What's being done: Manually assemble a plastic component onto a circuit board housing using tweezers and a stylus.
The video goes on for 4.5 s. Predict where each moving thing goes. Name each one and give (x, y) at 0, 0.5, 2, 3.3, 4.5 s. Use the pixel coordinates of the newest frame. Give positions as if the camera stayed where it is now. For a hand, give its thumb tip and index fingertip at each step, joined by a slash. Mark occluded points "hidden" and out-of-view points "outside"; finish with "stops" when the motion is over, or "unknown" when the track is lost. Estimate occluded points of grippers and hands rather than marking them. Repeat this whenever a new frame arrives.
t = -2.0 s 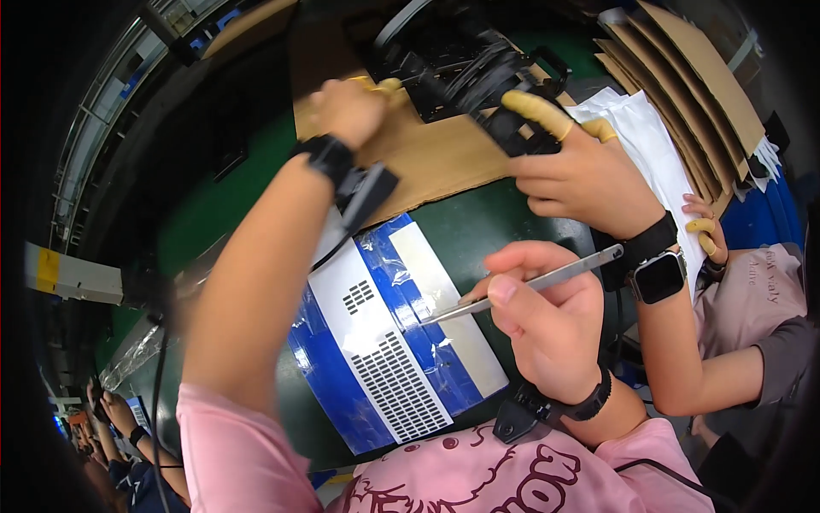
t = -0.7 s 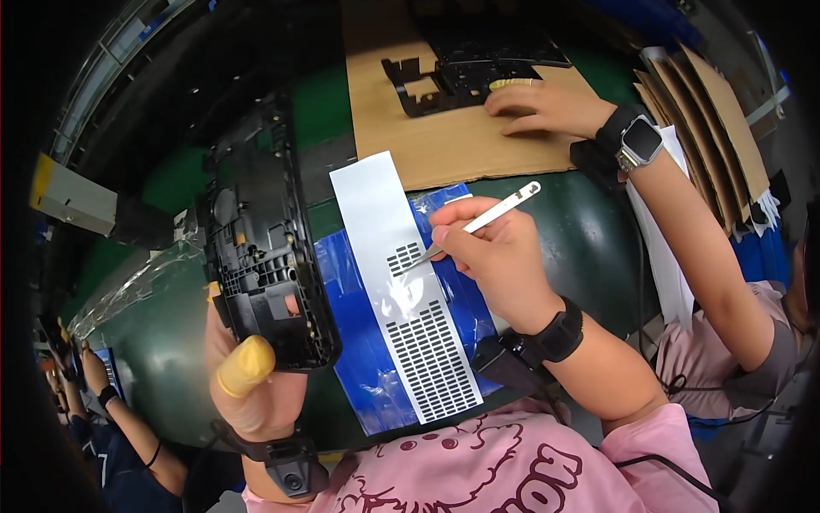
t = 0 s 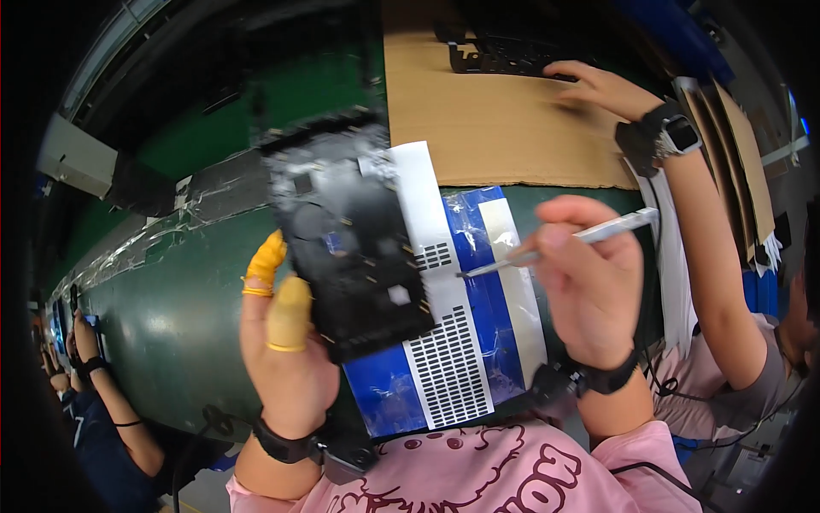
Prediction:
metal tweezers: (561, 244) (510, 288) (509, 275) (536, 253) (486, 270)
black plastic housing: (340, 212) (398, 221) (383, 224) (376, 241) (407, 243)
left hand: (291, 278)/(300, 233) (342, 301)/(328, 236) (389, 320)/(337, 237) (295, 261)/(315, 232) (312, 269)/(341, 235)
right hand: (547, 238)/(535, 209) (473, 291)/(465, 253) (466, 285)/(460, 249) (511, 256)/(503, 210) (446, 274)/(439, 234)

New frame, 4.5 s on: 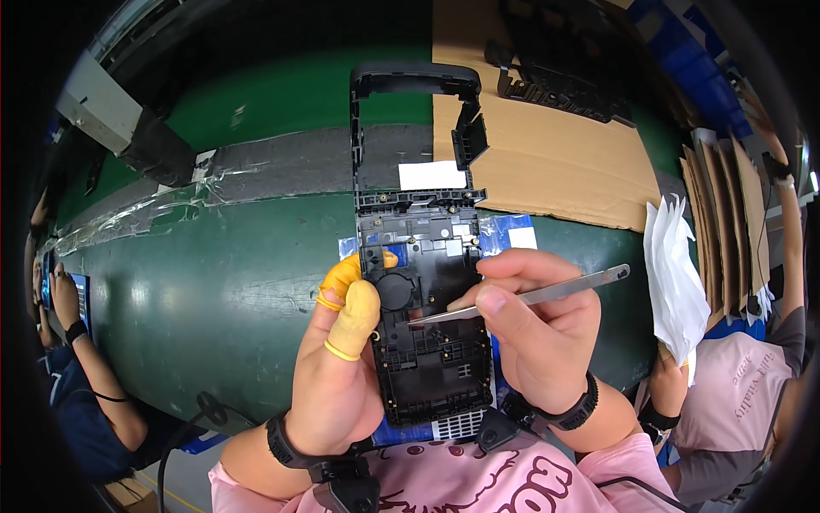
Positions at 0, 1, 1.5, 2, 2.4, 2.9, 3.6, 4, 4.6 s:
metal tweezers: (523, 299) (645, 264) (658, 269) (578, 252) (552, 257) (555, 259) (507, 319) stops
black plastic housing: (420, 256) (261, 85) stops
black plastic housing: (561, 90) (602, 102) (526, 131) (423, 243) (396, 247) (416, 252) (379, 294) (368, 288) (382, 286)
left hand: (361, 279)/(384, 247) (576, 131)/(561, 115) (468, 94)/(454, 68) (293, 194)/(349, 188) (299, 235)/(331, 214) (325, 246)/(335, 202) (344, 262)/(372, 214) (342, 268)/(352, 216) (380, 317)/(361, 219)
right hand: (487, 298)/(483, 261) (640, 251)/(636, 235) (661, 257)/(656, 243) (552, 247)/(545, 237) (528, 255)/(524, 242) (530, 257)/(524, 242) (479, 322)/(470, 287) (476, 329)/(464, 296) (474, 320)/(465, 292)

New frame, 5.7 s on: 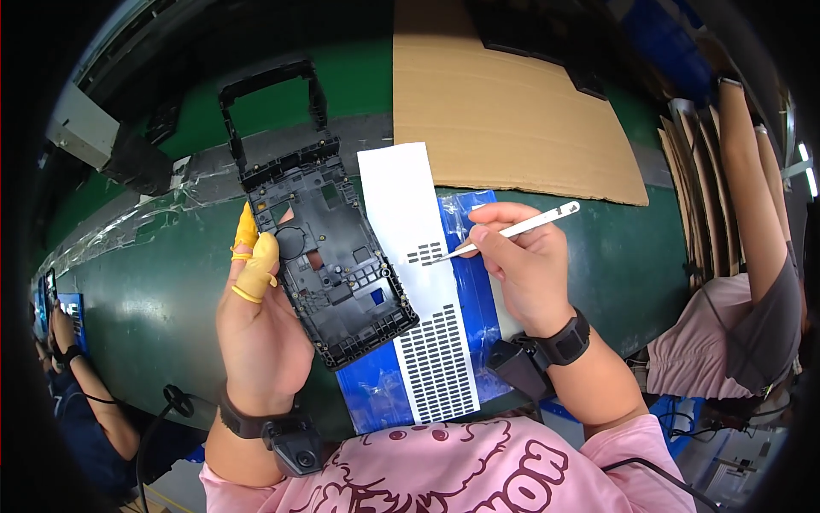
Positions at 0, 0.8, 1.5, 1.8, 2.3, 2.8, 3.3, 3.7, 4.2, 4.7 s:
metal tweezers: (507, 232) (476, 274) (474, 275) (473, 276) (580, 207) (600, 200) (604, 203) (579, 212) (507, 223) (499, 220)
black plastic housing: (314, 224) (351, 251) (342, 218) (339, 206) (335, 189) (375, 34) hidden hidden hidden hidden
black plastic housing: hidden hidden hidden hidden hidden outside (459, 13) (274, 138) (252, 193) (226, 209)
left hand: (261, 239)/(270, 199) (325, 267)/(332, 212) unknown
right hand: (480, 232)/(475, 217) (446, 277)/(438, 245) (445, 271)/(440, 242) (437, 278)/(432, 246) (573, 189)/(565, 173) (600, 183)/(593, 170) (598, 187)/(588, 175) (572, 195)/(566, 188) (470, 223)/(467, 214) (466, 221)/(466, 209)

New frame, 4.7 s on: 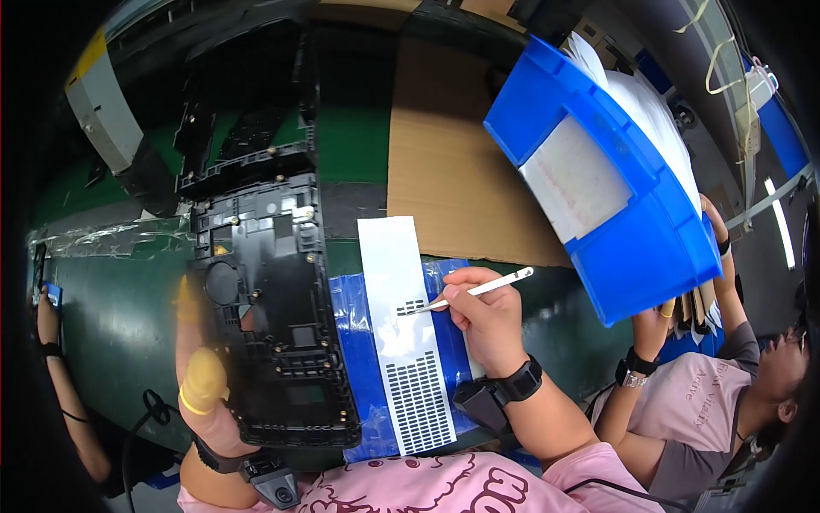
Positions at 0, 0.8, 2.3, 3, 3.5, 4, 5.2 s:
metal tweezers: (477, 290) hidden (313, 23) (262, 52) hidden hidden (230, 22)
black plastic housing: (266, 263) (220, 246) (232, 282) (212, 287) (154, 254) (140, 255) (130, 259)
blue plastic crate: (602, 186) (602, 186) (286, 79) (283, 66) (274, 97) (229, 92) (168, 92)
stack of white foam sheets: (641, 115) (641, 115) (293, 11) (294, 16) (255, 48) (200, 45) (228, 57)
left hand: (196, 351)/(211, 266) (160, 302)/(189, 268) (198, 354)/(199, 278) (183, 380)/(172, 292) (138, 353)/(133, 281) (143, 369)/(128, 279) (125, 355)/(118, 288)
right hand: (450, 289)/(450, 279) (607, 403)/(572, 400) (250, 87)/(264, 82) (205, 101)/(212, 98) (276, 79)/(283, 48) (262, 29)/(274, 4) (243, 23)/(237, 22)

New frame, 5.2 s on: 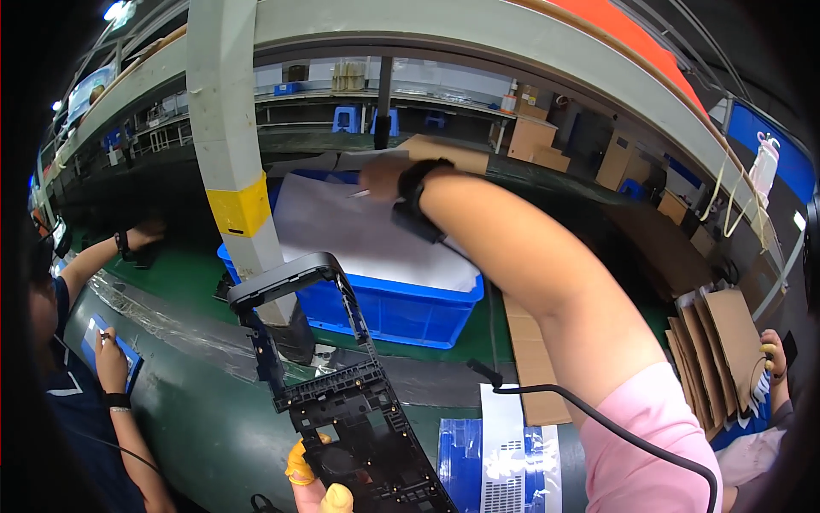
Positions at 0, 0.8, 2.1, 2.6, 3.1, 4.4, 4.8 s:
metal tweezers: (363, 194) (402, 229) (607, 433) (592, 433) (574, 455) (547, 469) (544, 469)
black plastic housing: (348, 417) (343, 415) (460, 418) (452, 421) (462, 432) (493, 447) (489, 447)
stack of white foam sheets: (365, 231) (345, 229) (358, 262) stops
left hand: (342, 481)/(322, 431) (335, 481)/(318, 434) (437, 434)/(435, 419) (425, 432)/(427, 416) (439, 454)/(430, 426) (471, 463)/(468, 435) (471, 461)/(462, 434)
right hand: (376, 200)/(367, 195) (388, 224)/(381, 220) (621, 403)/(604, 428) (609, 415)/(589, 427) (558, 457)/(560, 452) (531, 476)/(532, 466) (527, 474)/(528, 464)

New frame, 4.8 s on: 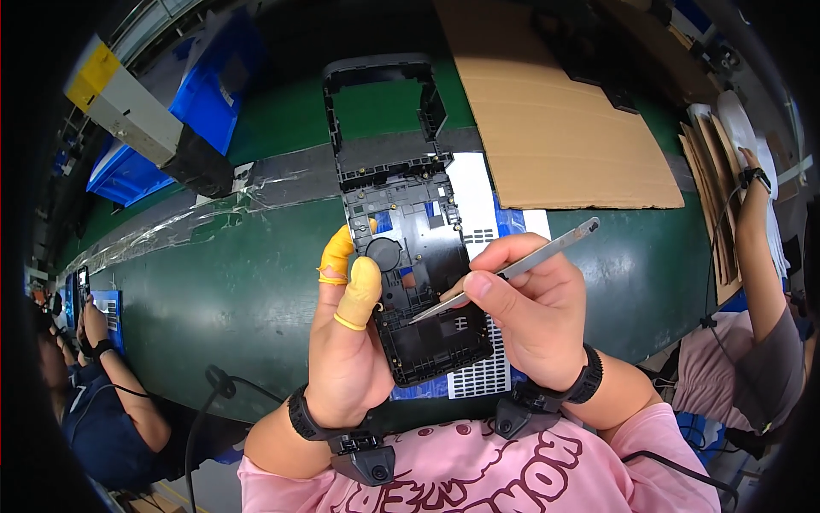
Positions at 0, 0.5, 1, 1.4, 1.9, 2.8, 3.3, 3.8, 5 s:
metal tweezers: (505, 273) (504, 272) (506, 267) (642, 219) (612, 224) (605, 221) (541, 266) (521, 268) (504, 247)
black plastic housing: (404, 233) (400, 236) (410, 223) (384, 211) (395, 203) (384, 216) (346, 210) (337, 214) (413, 237)
left hand: (364, 258)/(366, 219) (362, 259)/(367, 217) (424, 327)/(372, 215) (401, 295)/(356, 210) (387, 264)/(367, 207) (369, 264)/(359, 218) (300, 225)/(311, 196) (281, 229)/(307, 204) (363, 250)/(378, 220)
right hand: (475, 281)/(476, 263) (471, 282)/(473, 259) (480, 274)/(487, 252) (655, 208)/(645, 202) (619, 211)/(615, 215) (611, 214)/(604, 211) (528, 262)/(529, 256) (498, 268)/(501, 259) (472, 251)/(475, 234)

